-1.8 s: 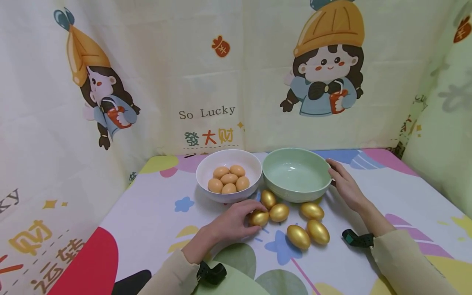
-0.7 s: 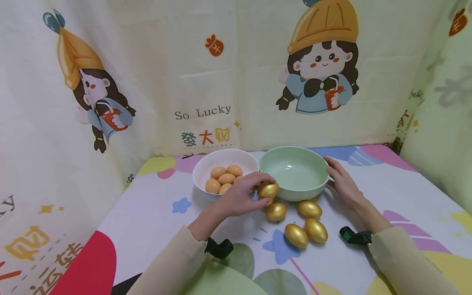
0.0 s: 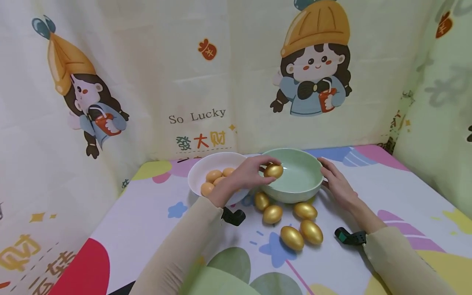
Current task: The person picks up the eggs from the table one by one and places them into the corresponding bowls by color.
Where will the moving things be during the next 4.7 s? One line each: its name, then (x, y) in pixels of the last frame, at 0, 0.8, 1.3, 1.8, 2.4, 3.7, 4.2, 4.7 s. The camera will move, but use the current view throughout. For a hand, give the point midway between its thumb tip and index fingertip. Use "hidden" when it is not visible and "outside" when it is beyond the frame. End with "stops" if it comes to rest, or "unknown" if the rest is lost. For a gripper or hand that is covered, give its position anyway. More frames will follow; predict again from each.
golden egg: (273, 171) (286, 174) (287, 182) stops
left hand: (279, 173) (291, 177) (291, 184) (291, 185) (291, 179) (283, 181) (278, 195) (275, 208)

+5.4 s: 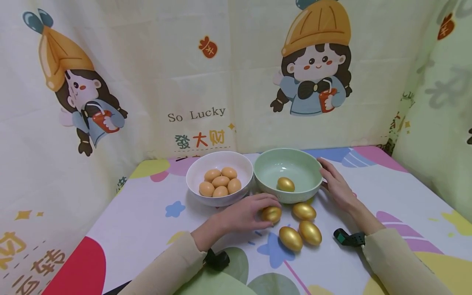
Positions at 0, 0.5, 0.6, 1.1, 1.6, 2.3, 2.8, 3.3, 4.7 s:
golden egg: (271, 215) (274, 218) (273, 220) (269, 222) (268, 222) (269, 204) (274, 187) (279, 179) (284, 183)
left hand: (277, 219) (278, 224) (276, 224) (272, 229) (272, 229) (274, 208) (277, 190) (283, 180) (287, 184)

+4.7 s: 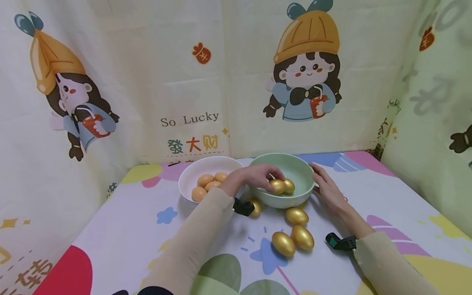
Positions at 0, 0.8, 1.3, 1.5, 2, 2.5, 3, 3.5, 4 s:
left hand: (280, 188) (282, 191) (281, 191) (280, 190) (272, 180) (269, 182) (274, 191) (274, 205) (280, 219)

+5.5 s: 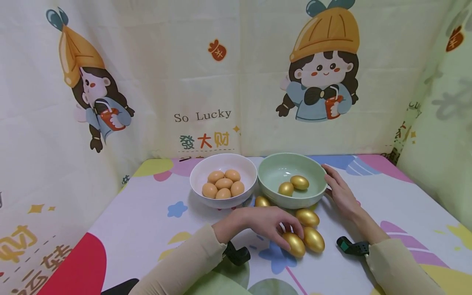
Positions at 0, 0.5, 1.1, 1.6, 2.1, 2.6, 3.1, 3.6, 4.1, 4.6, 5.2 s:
golden egg: (294, 245) (294, 246) (292, 236) (293, 212) (290, 187) (283, 183) (284, 186) (285, 189) stops
left hand: (296, 247) (296, 250) (296, 240) (296, 215) (293, 190) (286, 185) (285, 187) (287, 190) (289, 191) (289, 192) (291, 184)

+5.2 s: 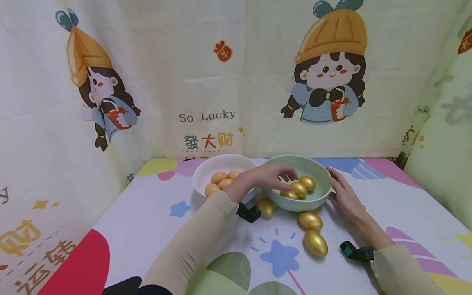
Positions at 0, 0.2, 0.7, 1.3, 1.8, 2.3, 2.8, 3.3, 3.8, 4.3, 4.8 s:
golden egg: (316, 243) (316, 243) (316, 243) (316, 243) (316, 243) (316, 243) (318, 242) (315, 246) (316, 249) (314, 247) (312, 234)
left hand: (295, 187) (297, 188) (296, 192) (301, 209) (309, 221) (321, 238) (322, 244) (319, 249) (322, 255) (319, 253) (318, 240)

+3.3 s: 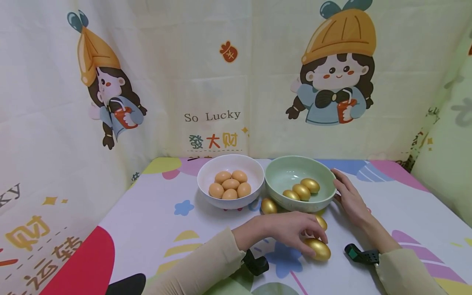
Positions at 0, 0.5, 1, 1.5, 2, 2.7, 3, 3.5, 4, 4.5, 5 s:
golden egg: (318, 250) (319, 253) (316, 250) (315, 238) (313, 214) (300, 189) (299, 188) (299, 187) (299, 190) (299, 193) (299, 195)
left hand: (321, 253) (324, 259) (321, 257) (321, 243) (317, 218) (305, 191) (304, 189) (304, 189) (304, 191) (302, 194) (301, 196)

